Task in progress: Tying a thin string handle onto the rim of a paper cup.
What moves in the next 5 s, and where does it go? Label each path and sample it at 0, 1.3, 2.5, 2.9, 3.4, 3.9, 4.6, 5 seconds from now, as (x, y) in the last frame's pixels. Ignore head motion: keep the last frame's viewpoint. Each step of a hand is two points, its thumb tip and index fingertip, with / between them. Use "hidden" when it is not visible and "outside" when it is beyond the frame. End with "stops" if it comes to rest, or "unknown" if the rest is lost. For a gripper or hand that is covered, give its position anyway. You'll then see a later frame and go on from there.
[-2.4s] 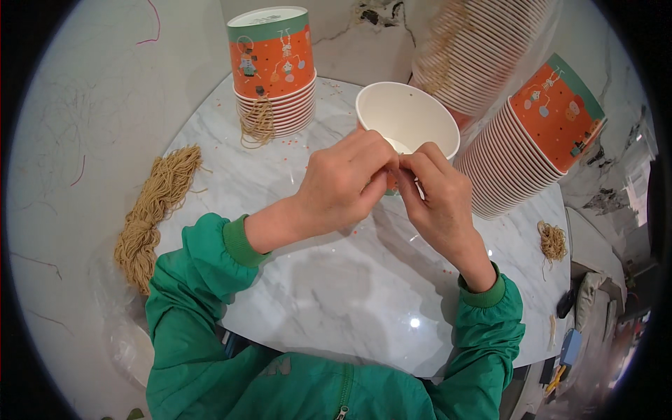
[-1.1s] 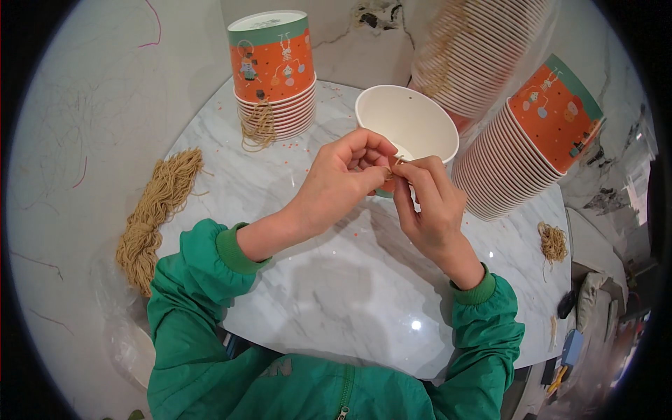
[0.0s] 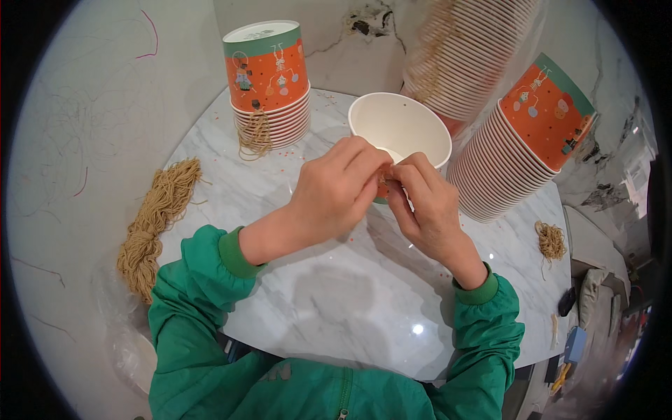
thin tan string: (386, 174) (390, 168) (386, 178) (391, 183) (400, 184) (396, 186) (399, 187) (401, 190)
left hand: (370, 171)/(386, 161) (374, 179)/(376, 172) (371, 186)/(371, 192) (380, 196)/(380, 201) (376, 198)/(387, 188) (377, 194)/(378, 190) (392, 186)/(388, 190) (400, 181)/(395, 189)
right hand: (393, 186)/(395, 180) (397, 181)/(398, 175) (387, 200)/(383, 191) (394, 193)/(390, 193) (396, 195)/(396, 198) (394, 203)/(394, 204) (393, 204)/(397, 204) (388, 207)/(394, 206)

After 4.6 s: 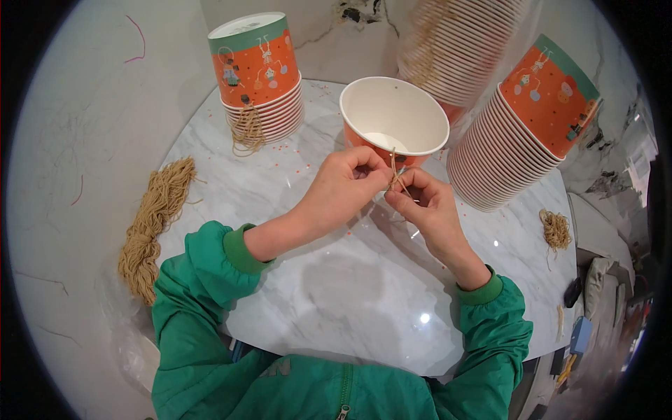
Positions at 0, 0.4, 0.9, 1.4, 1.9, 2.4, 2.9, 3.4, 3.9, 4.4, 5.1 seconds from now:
thin tan string: (395, 177) (398, 181) (387, 176) (387, 175) (392, 176) (391, 178) (390, 179) (392, 185) (390, 188) (393, 185) (389, 197)
left hand: (387, 177)/(384, 182) (396, 172)/(392, 181) (384, 158)/(384, 167) (386, 161)/(385, 171) (383, 170)/(383, 173) (386, 170)/(387, 175) (383, 162)/(383, 167) (386, 180)/(389, 184) (387, 181)/(385, 187) (391, 197)/(388, 197) (387, 185)/(386, 192)
right hand: (390, 196)/(394, 195) (385, 199)/(391, 198) (408, 175)/(390, 180) (401, 176)/(385, 183) (401, 171)/(387, 188) (399, 171)/(385, 190) (399, 176)/(385, 197) (401, 185)/(385, 202) (399, 198)/(393, 197) (398, 202)/(392, 206) (403, 198)/(385, 207)

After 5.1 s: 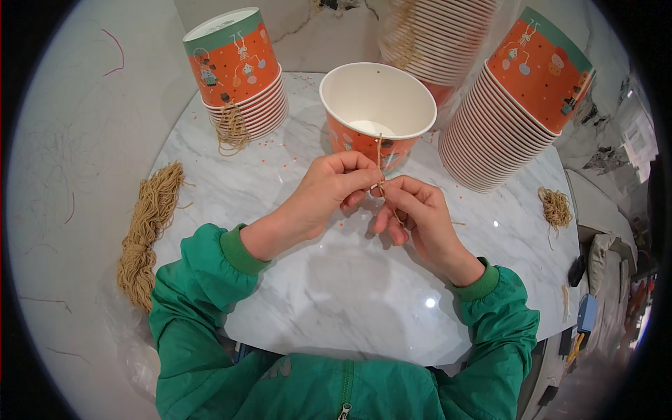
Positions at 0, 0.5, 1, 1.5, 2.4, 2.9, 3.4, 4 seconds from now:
left hand: (376, 172)/(375, 179) (380, 176)/(378, 184) (381, 175)/(380, 183) (379, 174)/(378, 176) (373, 165)/(371, 166) (376, 166)/(375, 169) (372, 164)/(372, 165) (371, 166)/(372, 162)
right hand: (393, 185)/(376, 195) (392, 189)/(378, 201) (400, 171)/(375, 193) (394, 176)/(380, 198) (400, 179)/(373, 196) (388, 188)/(371, 202) stops

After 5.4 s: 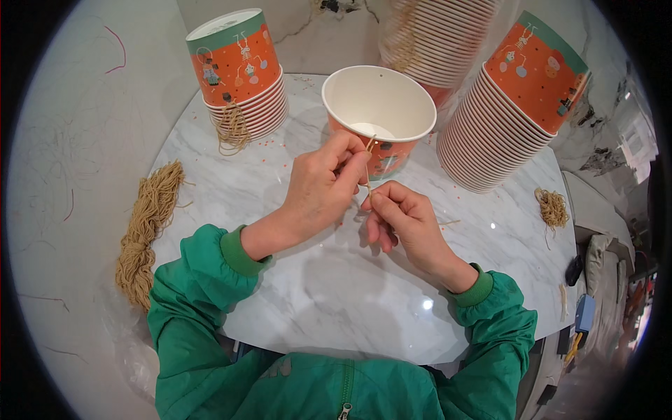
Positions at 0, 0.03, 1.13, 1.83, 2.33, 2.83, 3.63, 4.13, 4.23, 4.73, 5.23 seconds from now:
thin tan string: (369, 184) (369, 184) (376, 187) (374, 178) (382, 187) (381, 192) (384, 189) (373, 195) stops
left hand: (364, 157)/(360, 159) (363, 157)/(360, 158) (372, 169)/(368, 168) (365, 160)/(359, 161) (377, 177)/(374, 175) (374, 215)/(381, 205) (383, 199)/(382, 203) (364, 184)/(374, 180) (366, 191)/(379, 182) (369, 205)/(379, 209) (374, 197)/(378, 202)
right hand: (378, 194)/(364, 209) (378, 194)/(365, 209) (384, 182)/(364, 194) (381, 190)/(363, 203) (380, 208)/(370, 209) (379, 230)/(368, 235) (376, 238)/(365, 241) (372, 243)/(362, 249) (370, 246)/(360, 252) (373, 244)/(362, 254) (371, 252)/(364, 257)

